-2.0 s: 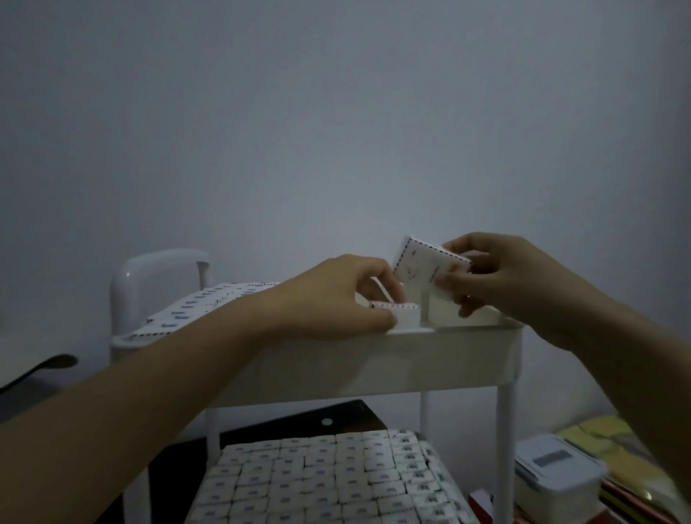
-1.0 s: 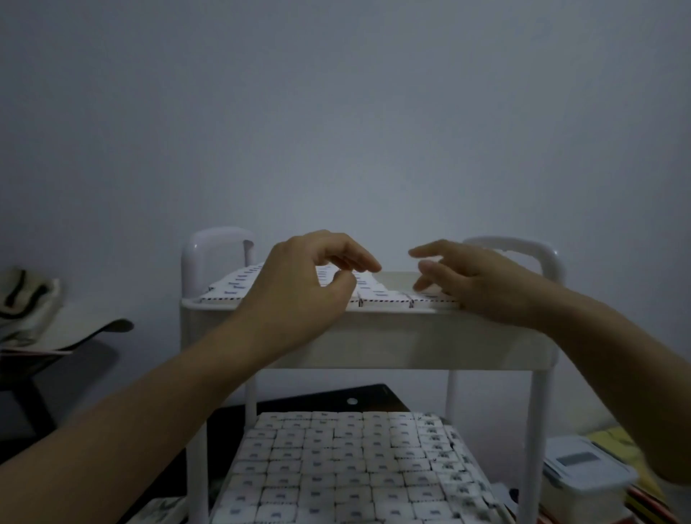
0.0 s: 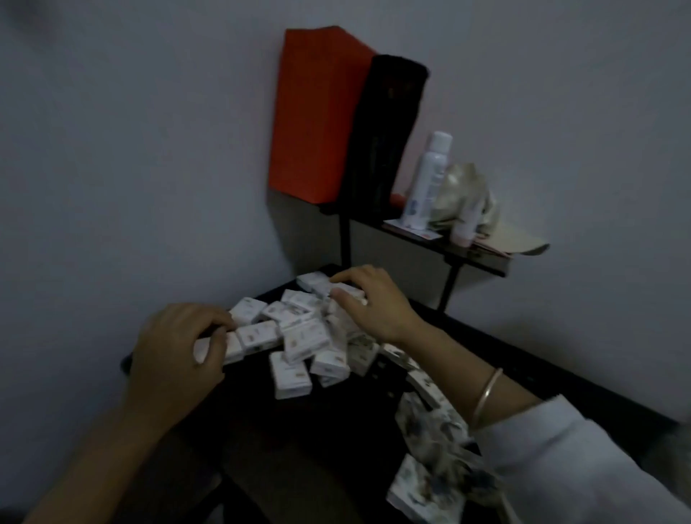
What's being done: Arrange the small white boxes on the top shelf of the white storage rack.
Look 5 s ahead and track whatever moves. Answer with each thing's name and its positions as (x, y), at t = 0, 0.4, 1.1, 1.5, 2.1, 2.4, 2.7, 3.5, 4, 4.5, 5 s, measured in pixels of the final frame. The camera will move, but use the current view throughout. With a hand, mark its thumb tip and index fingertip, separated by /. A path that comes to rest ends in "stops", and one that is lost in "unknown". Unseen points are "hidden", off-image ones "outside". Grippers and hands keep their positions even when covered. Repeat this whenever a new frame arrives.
small white box with striped edges: (307, 338) (307, 338) (307, 338) (307, 338) (376, 424) (373, 421) (418, 412) hidden hidden hidden hidden
small white box with striped edges: hidden (453, 411) (453, 411) (453, 411) (453, 411) (449, 407) (484, 409) hidden hidden hidden hidden
small white box with striped edges: (247, 311) (247, 311) (286, 334) (320, 366) stops
left hand: (221, 330)/(231, 332) (234, 292)/(251, 285) (296, 335)/(303, 334) (318, 355)/(327, 347) (394, 448)/(391, 390) (394, 455)/(386, 399) (451, 449)/(446, 388) unknown
right hand: (331, 289)/(329, 284) (295, 274)/(304, 271) (329, 324)/(327, 303) (370, 350)/(365, 326) (468, 362)/(474, 370) (447, 397)/(470, 390) (482, 392)/(496, 376) unknown

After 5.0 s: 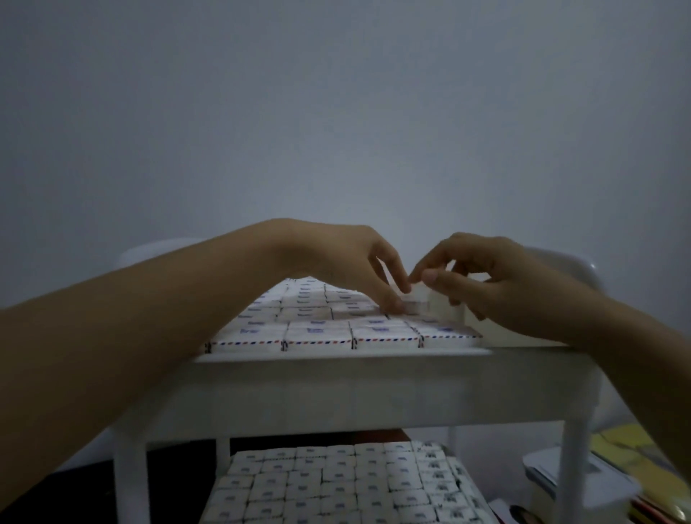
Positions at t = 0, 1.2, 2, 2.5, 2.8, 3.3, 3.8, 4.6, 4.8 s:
small white box with striped edges: hidden hidden hidden hidden outside (284, 241) (335, 245) (388, 262) (392, 274)
small white box with striped edges: hidden outside outside outside (112, 385) (425, 229) (425, 265) (396, 295) (406, 312)
right hand: (423, 274)/(406, 278) outside outside unknown

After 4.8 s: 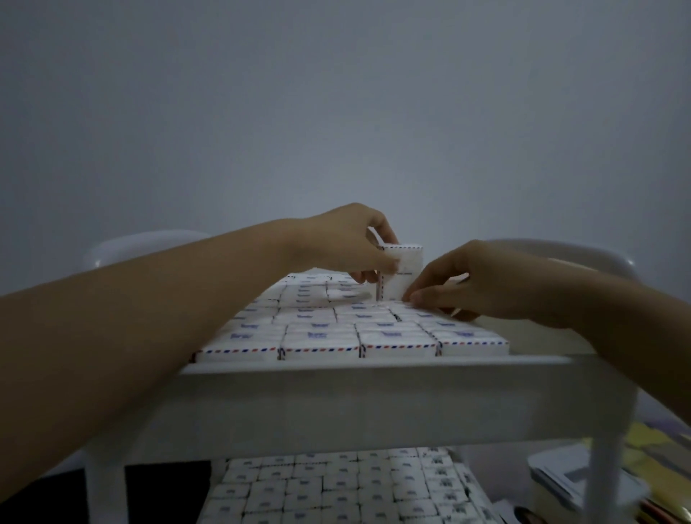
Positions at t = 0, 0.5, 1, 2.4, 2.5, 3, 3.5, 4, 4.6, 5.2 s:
small white box with striped edges: (401, 271) (399, 298) hidden hidden hidden hidden hidden hidden hidden hidden
small white box with striped edges: hidden hidden hidden outside outside outside (192, 306) (373, 187) (391, 259) (387, 293)
small white box with striped edges: hidden hidden hidden outside outside outside (366, 234) (400, 271) (405, 298) hidden
left hand: (398, 266)/(397, 250) (392, 283)/(398, 288) outside outside outside outside (268, 273)/(316, 214) (380, 171)/(385, 141) (398, 248)/(395, 231) (349, 215)/(377, 224)
right hand: (408, 295)/(402, 301) (407, 229)/(390, 233) outside outside outside outside (374, 216)/(384, 189) (388, 261)/(395, 248) (395, 286)/(385, 288) (378, 233)/(366, 232)

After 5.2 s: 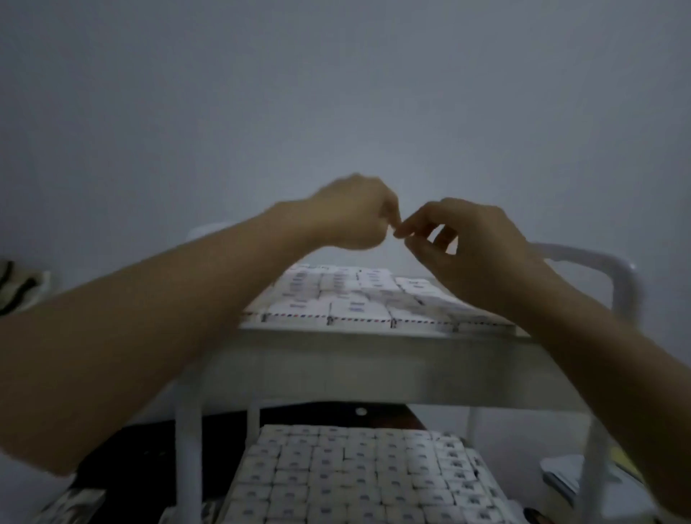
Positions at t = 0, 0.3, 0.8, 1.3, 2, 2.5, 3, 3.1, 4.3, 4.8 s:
small white box with striped edges: hidden hidden hidden hidden hidden outside (377, 219) (390, 219) (408, 275) hidden
small white box with striped edges: outside outside outside outside outside (161, 475) (428, 221) (429, 236) hidden hidden
left hand: (381, 215)/(405, 224) (170, 293)/(194, 312) outside outside outside (77, 445)/(173, 360) (387, 199)/(401, 174) (397, 204)/(406, 174) (402, 264)/(415, 272) (239, 230)/(233, 250)
right hand: (407, 231)/(396, 231) (187, 337)/(178, 341) outside outside outside (155, 452)/(183, 403) (428, 212)/(433, 194) (424, 225)/(427, 208) (447, 256)/(422, 259) (203, 260)/(217, 264)

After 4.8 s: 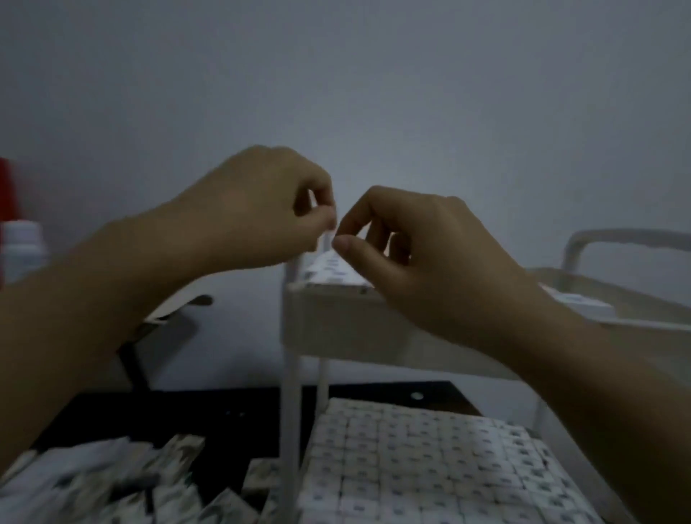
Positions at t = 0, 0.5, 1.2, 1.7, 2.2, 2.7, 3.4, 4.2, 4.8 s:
small white box with striped edges: outside outside outside outside (133, 296) (452, 203) (478, 245) (474, 263) hidden
small white box with striped edges: outside outside outside (26, 495) (243, 264) (535, 208) (556, 269) (583, 281) (636, 311)
left hand: (342, 213)/(338, 231) outside outside outside (120, 302)/(153, 256) (448, 195)/(451, 174) (484, 239)/(493, 229) (464, 246)/(480, 259) (515, 234)/(546, 236)
right hand: (328, 236)/(334, 241) (89, 495)/(65, 506) outside/(37, 508) (5, 508)/(31, 475) (251, 294)/(246, 255) (541, 198)/(530, 197) (553, 264)/(537, 212) (575, 278)/(547, 258) (639, 270)/(587, 262)

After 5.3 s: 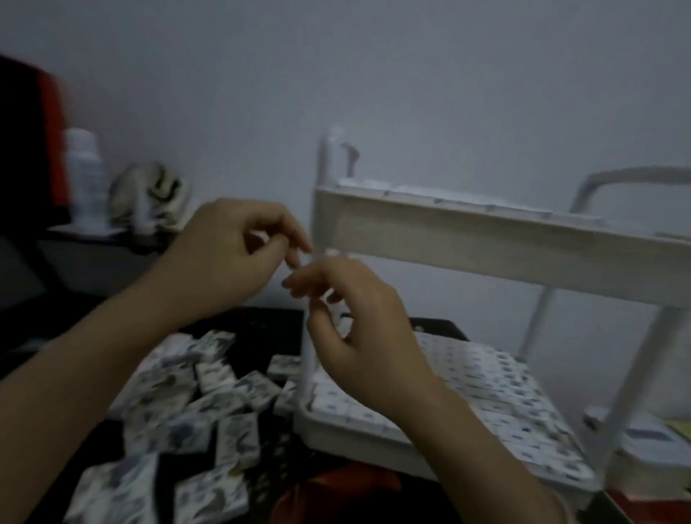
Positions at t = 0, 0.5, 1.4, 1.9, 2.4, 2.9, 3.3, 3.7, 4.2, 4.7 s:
small white box with striped edges: hidden hidden outside (193, 265) (499, 135) (576, 170) (581, 200) hidden hidden hidden
small white box with striped edges: (70, 397) (70, 397) (46, 382) (219, 257) (618, 129) (615, 201) (613, 223) hidden hidden hidden
left hand: (284, 236)/(311, 251) (16, 415)/(42, 396) outside (190, 259)/(203, 226) (504, 128)/(511, 86) (579, 153)/(589, 130) (594, 200)/(599, 179) (562, 191)/(593, 195) (251, 258)/(266, 271) (31, 389)/(56, 378)
right hand: (312, 299)/(285, 281) (184, 356)/(162, 360) (62, 393)/(60, 355) (246, 252)/(230, 233) (638, 109)/(646, 84) (614, 195)/(595, 183) (605, 205)/(579, 215) (623, 174)/(603, 172) (264, 312)/(242, 309) (192, 343)/(177, 336)

